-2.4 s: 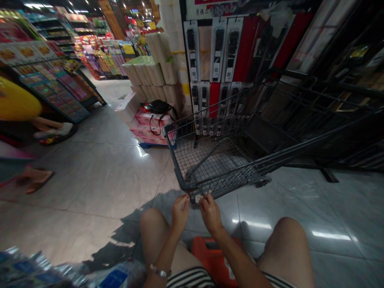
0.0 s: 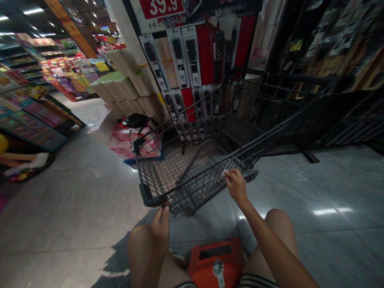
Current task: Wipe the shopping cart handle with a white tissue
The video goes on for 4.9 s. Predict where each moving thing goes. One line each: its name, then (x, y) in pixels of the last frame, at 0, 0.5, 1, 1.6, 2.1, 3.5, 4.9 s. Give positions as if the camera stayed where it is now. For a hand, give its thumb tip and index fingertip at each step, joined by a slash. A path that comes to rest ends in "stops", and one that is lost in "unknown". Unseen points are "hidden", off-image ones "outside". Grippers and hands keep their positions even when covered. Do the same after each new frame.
white tissue: (224, 174) (234, 167) (215, 181) (198, 188) (170, 204) (230, 170) (219, 172)
left hand: (167, 210)/(166, 206) (166, 209)/(167, 206) (167, 209)/(168, 205) (171, 212)/(173, 210) (168, 210)/(167, 207) (197, 207)/(195, 192) (194, 200)/(189, 190)
right hand: (226, 176)/(223, 175) (235, 167)/(234, 164) (215, 182)/(215, 180) (199, 192)/(196, 191) (173, 209)/(168, 209) (235, 173)/(234, 169) (219, 178)/(218, 175)

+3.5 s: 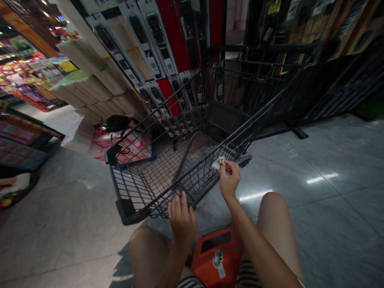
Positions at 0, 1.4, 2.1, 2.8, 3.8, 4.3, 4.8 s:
white tissue: (218, 164) (207, 167) (211, 175) (198, 186) (198, 184) (199, 190) (198, 185)
left hand: (188, 207)/(184, 193) (185, 200)/(179, 190) (184, 200)/(178, 191) (183, 201)/(177, 192) (185, 204)/(179, 195) stops
right hand: (223, 166)/(221, 162) (208, 173)/(206, 171) (214, 183)/(211, 178) (201, 191)/(198, 187) (198, 189)/(193, 186) (199, 187)/(200, 188) (197, 183)/(197, 183)

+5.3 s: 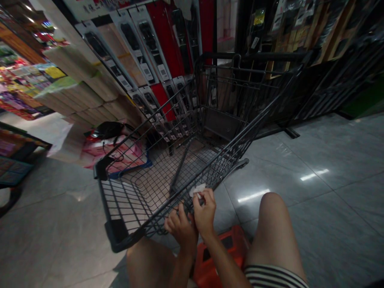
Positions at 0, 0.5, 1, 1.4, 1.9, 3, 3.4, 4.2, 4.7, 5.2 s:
white tissue: (197, 190) (200, 198) (191, 196) (196, 199) (197, 190) (195, 191) (189, 200) (187, 199) (210, 172) (201, 173)
left hand: (189, 211)/(181, 204) (185, 214)/(180, 203) (185, 215)/(181, 203) (184, 220)/(181, 204) (172, 222)/(167, 208) (177, 207)/(170, 197) (173, 213)/(172, 198) (167, 202)/(168, 193) (179, 199)/(176, 185) (185, 192)/(180, 179)
right hand: (198, 195)/(195, 197) (202, 200)/(199, 200) (193, 202)/(186, 198) (198, 205)/(192, 201) (201, 197)/(197, 191) (197, 193)/(196, 192) (191, 197)/(186, 197) (192, 202)/(185, 203) (211, 174)/(210, 169) (203, 177)/(199, 177)

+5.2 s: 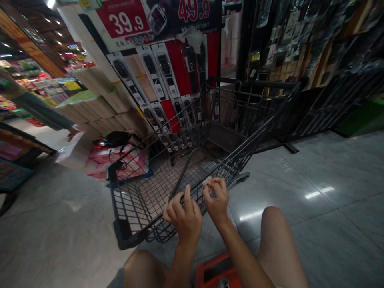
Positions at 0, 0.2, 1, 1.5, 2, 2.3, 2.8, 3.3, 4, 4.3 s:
white tissue: (207, 182) (207, 181) (223, 170) (218, 173) (212, 188) (227, 180) (231, 162) (219, 176) (223, 185) (226, 177)
right hand: (209, 186)/(205, 186) (209, 187)/(205, 186) (223, 172)/(222, 170) (219, 178)/(217, 178) (215, 190)/(212, 189) (229, 181)/(230, 177) (232, 166)/(230, 166) (221, 181)/(218, 180) (226, 181)/(225, 185) (226, 172)/(227, 176)

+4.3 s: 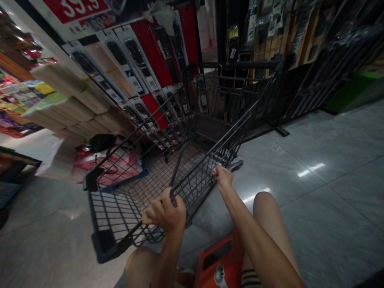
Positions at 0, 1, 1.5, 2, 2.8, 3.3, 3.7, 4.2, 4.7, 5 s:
white tissue: (216, 170) (218, 161) (220, 165) (209, 185) (212, 190) (210, 184) (209, 193) (204, 190) (195, 198) (192, 202)
left hand: (174, 195)/(169, 190) (176, 198)/(170, 190) (176, 197)/(171, 189) (176, 200)/(173, 188) (178, 203)/(175, 192) (179, 201)/(173, 191) (182, 199)/(174, 190) (181, 200)/(172, 190) (176, 232)/(173, 217) (179, 228)/(175, 213)
right hand: (215, 165)/(216, 169) (218, 162)/(216, 162) (218, 168)/(218, 168) (207, 184)/(209, 186) (210, 186)/(213, 187) (210, 184)/(212, 182) (208, 193)/(211, 190) (202, 188)/(204, 189) (193, 199)/(195, 199) (192, 203)/(193, 204)

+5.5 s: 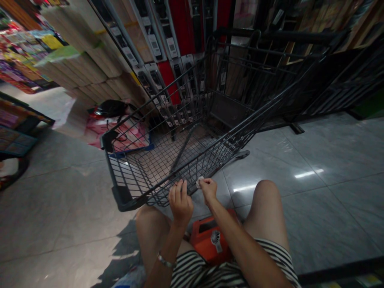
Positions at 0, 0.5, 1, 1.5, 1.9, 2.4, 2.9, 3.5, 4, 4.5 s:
white tissue: (200, 182) (199, 182) (197, 176) (195, 177) (194, 183) (196, 187) (195, 190) (192, 185) (190, 181) (191, 186)
left hand: (185, 195)/(186, 182) (187, 197)/(187, 182) (188, 197)/(187, 183) (188, 198)/(188, 184) (189, 198)/(188, 184) (189, 200)/(189, 185) (177, 211)/(169, 203) (173, 200)/(174, 199) (173, 201)/(176, 201) (174, 202)/(178, 202)
right hand: (199, 180)/(202, 182) (197, 180)/(200, 180) (196, 174)/(199, 175) (194, 179)/(194, 181) (195, 185)/(194, 187) (196, 188)/(197, 190) (195, 186)/(198, 187) (191, 182)/(194, 183) (191, 181)/(196, 182) (189, 186)/(193, 187)

